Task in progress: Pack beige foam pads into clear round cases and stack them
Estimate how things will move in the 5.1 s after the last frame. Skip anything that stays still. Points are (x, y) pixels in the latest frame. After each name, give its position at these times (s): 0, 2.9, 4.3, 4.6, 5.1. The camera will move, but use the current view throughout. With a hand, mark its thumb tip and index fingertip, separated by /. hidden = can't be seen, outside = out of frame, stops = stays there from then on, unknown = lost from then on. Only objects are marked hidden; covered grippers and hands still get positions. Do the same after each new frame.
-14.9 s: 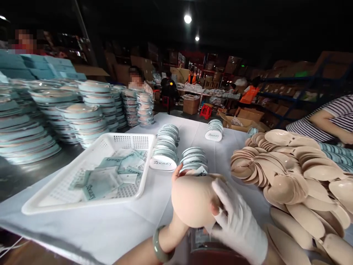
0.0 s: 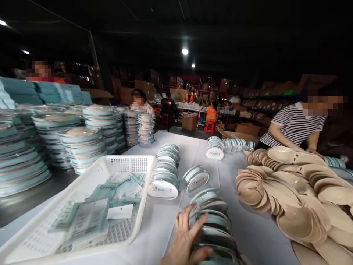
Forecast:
stack of clear round cases with teal rims: (213, 237) outside outside outside outside
left hand: (211, 249)/(207, 220) outside outside outside outside

